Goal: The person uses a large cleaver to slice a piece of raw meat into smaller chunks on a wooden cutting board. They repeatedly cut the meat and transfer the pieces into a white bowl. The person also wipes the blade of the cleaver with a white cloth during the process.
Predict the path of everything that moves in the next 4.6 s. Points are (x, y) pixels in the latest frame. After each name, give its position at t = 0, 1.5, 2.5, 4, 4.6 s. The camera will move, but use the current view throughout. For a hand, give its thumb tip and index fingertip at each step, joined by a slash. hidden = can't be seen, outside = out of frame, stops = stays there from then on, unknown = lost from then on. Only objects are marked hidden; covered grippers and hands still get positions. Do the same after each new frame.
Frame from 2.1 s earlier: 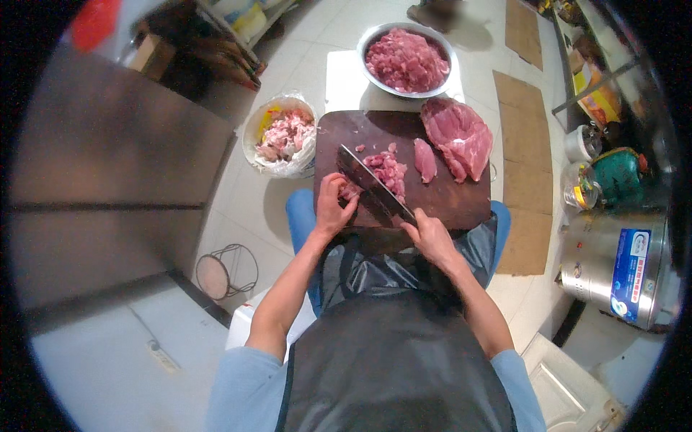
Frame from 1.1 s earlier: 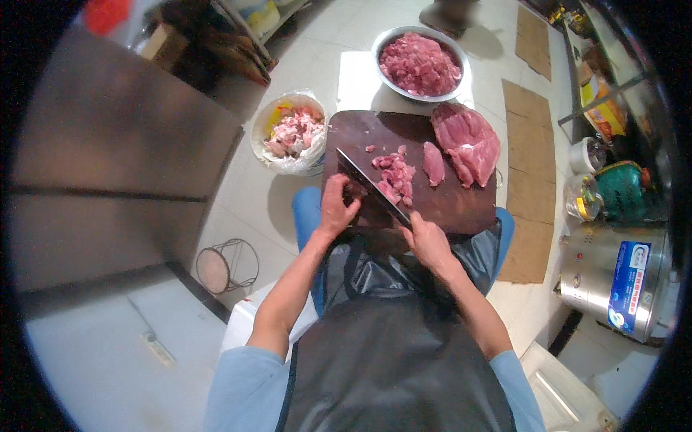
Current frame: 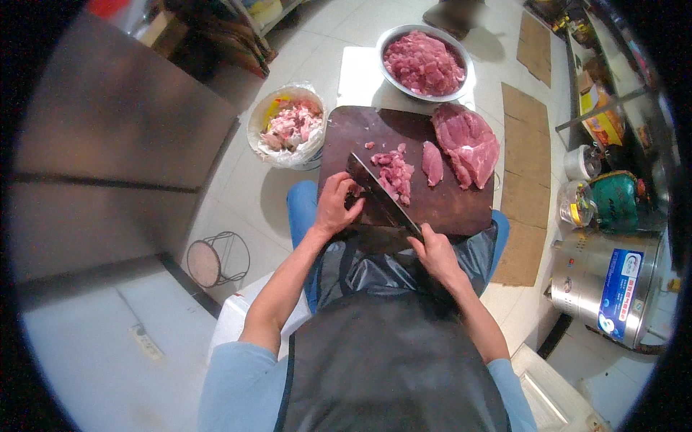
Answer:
large steel cleaver: (383, 195) (364, 188) (357, 182) (391, 225) (410, 221)
left hand: (358, 197)/(353, 183) (352, 197)/(352, 186) (351, 197)/(348, 188) (346, 183)/(344, 176) (367, 183)/(368, 176)
right hand: (410, 238)/(421, 233) (392, 235)/(405, 231) (383, 227)/(396, 223) (420, 267)/(432, 261) (460, 263)/(462, 258)

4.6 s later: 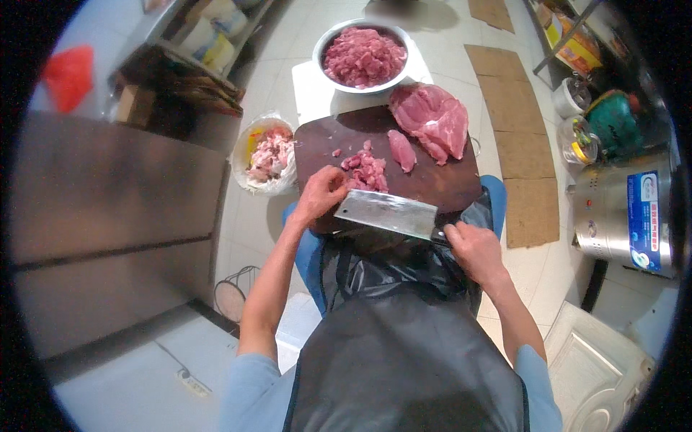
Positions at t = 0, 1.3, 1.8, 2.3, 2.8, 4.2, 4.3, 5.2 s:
large steel cleaver: (391, 214) (436, 197) (435, 196) (435, 196) (434, 195) (441, 201) (439, 202) (429, 211)
handful of diced meat: (365, 172) (364, 184) (359, 182) (352, 192) (364, 181) (331, 168) (322, 158) (378, 42)
left hand: (345, 189)/(345, 182) (361, 162)/(358, 159) (364, 186)/(364, 174) (363, 200)/(350, 180) (370, 182)/(374, 175) (333, 169)/(335, 152) (318, 156)/(321, 139) (357, 35)/(356, 22)
right hand: (455, 242)/(454, 236) (455, 244)/(466, 243) (456, 243)/(468, 242) (459, 241)/(473, 240) (459, 240)/(468, 235) (468, 247)/(480, 241) (467, 249)/(480, 242) (459, 259)/(471, 254)

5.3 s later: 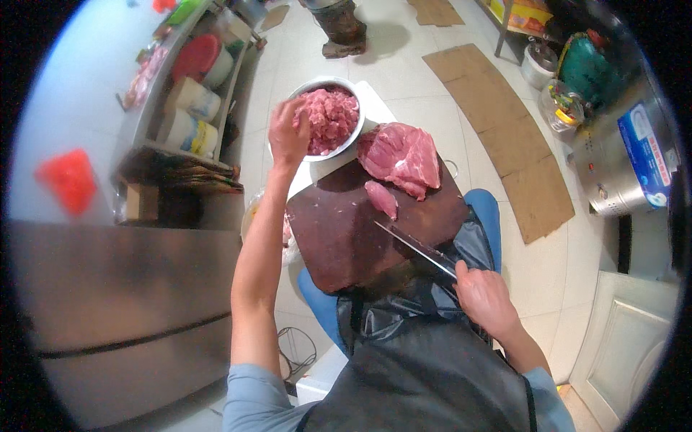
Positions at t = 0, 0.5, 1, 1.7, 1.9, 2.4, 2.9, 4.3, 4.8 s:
large steel cleaver: (417, 249) (447, 229) (408, 219) (414, 234) (402, 233) (427, 211) (421, 222) (403, 226) (401, 228)
small slab of pink meat: (381, 199) (383, 199) (321, 233) (309, 232) (303, 219) (346, 243) stops
tiny meat scrap: hidden hidden hidden (351, 232) (351, 232) (351, 232) (367, 213) hidden hidden
left hand: (310, 115)/(310, 107) (384, 201)/(374, 191) (326, 246)/(330, 239) (298, 218)/(309, 216) (290, 215)/(295, 211) (358, 247)/(356, 240) (363, 215)/(359, 214) (241, 236)/(235, 229) (230, 227)/(231, 227)
right hand: (459, 284)/(466, 278) (478, 281)/(488, 267) (447, 269)/(453, 257) (447, 276)/(452, 268) (439, 272)/(444, 263) (456, 261)/(460, 255) (454, 264)/(459, 252) (440, 262)/(446, 251) (438, 265)/(446, 253)

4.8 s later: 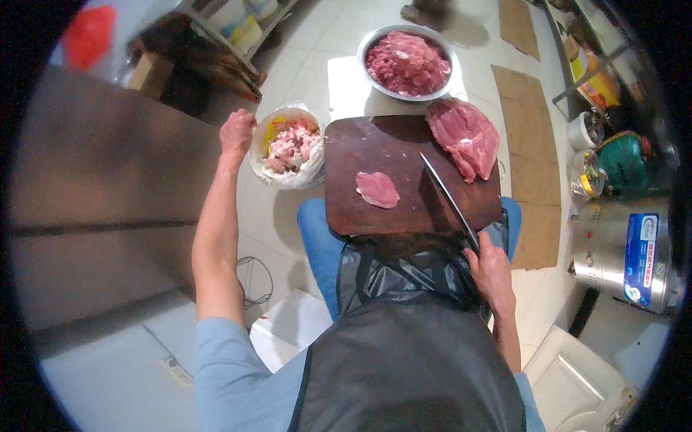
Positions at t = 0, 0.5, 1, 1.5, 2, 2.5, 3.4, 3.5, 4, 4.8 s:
large steel cleaver: (449, 200) (447, 199) (448, 201) (448, 203) (449, 201) (449, 197) (394, 189) (380, 177) (371, 167) (429, 191)
small slab of pink meat: (377, 189) (377, 189) (377, 189) (387, 190) (380, 179) (381, 179) (382, 180) (379, 177) (377, 173) (378, 180)
left hand: (253, 124)/(253, 125) (252, 121)/(247, 120) (360, 179)/(350, 170) (381, 182)/(376, 172) (375, 199)/(382, 184) (374, 188)/(375, 178) (375, 189)/(377, 176) (375, 190)/(376, 178) (377, 192)/(379, 178) (373, 194)/(378, 187)
right hand: (469, 249)/(480, 242) (467, 250)/(479, 244) (466, 251)/(479, 245) (464, 251)/(477, 246) (465, 250)/(477, 247) (461, 247)/(472, 242) (424, 231)/(437, 224) (412, 218)/(425, 212) (403, 208)/(416, 203) (454, 234)/(464, 228)

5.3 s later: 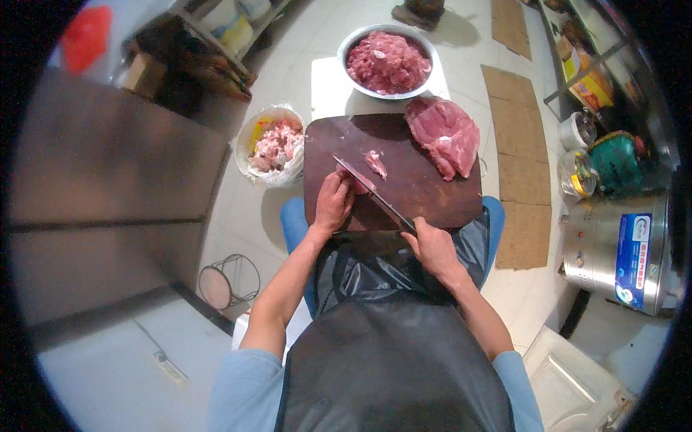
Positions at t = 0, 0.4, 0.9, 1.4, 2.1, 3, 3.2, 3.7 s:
large steel cleaver: (375, 195) (360, 179) (360, 181) (373, 194) (353, 186) (424, 202) (433, 192) (419, 198)
left hand: (351, 191)/(350, 179) (353, 197)/(352, 182) (353, 197)/(352, 183) (356, 195)/(354, 183) (345, 203)/(348, 191) (370, 168)/(381, 156) (365, 177)/(368, 167) (358, 181)/(358, 166)
right hand: (405, 235)/(419, 229) (391, 220)/(405, 215) (391, 220)/(405, 216) (400, 233)/(415, 227) (387, 222)/(396, 220) (436, 254)/(448, 251) (439, 246)/(448, 243) (429, 251)/(437, 250)

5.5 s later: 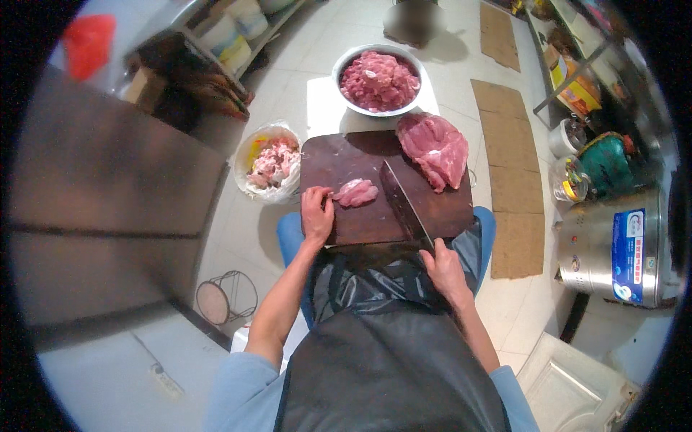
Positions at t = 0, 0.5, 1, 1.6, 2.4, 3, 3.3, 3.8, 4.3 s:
large steel cleaver: (407, 206) (405, 207) (404, 207) (389, 209) (374, 190) (380, 211) (351, 176) (385, 201) (360, 189)
left hand: (331, 198)/(330, 192) (328, 213)/(323, 209) (361, 204)/(350, 183) (366, 197)/(367, 187) (363, 199)/(363, 185) (359, 199)/(361, 187) (362, 199)/(370, 186) (360, 201)/(360, 189) (360, 204)/(362, 187)
right hand: (422, 251)/(435, 251) (422, 253)/(435, 252) (421, 252)/(435, 252) (409, 254)/(423, 246) (399, 232)/(411, 228) (406, 255)/(419, 250) (380, 217)/(392, 213) (407, 246)/(420, 243) (386, 232)/(398, 228)

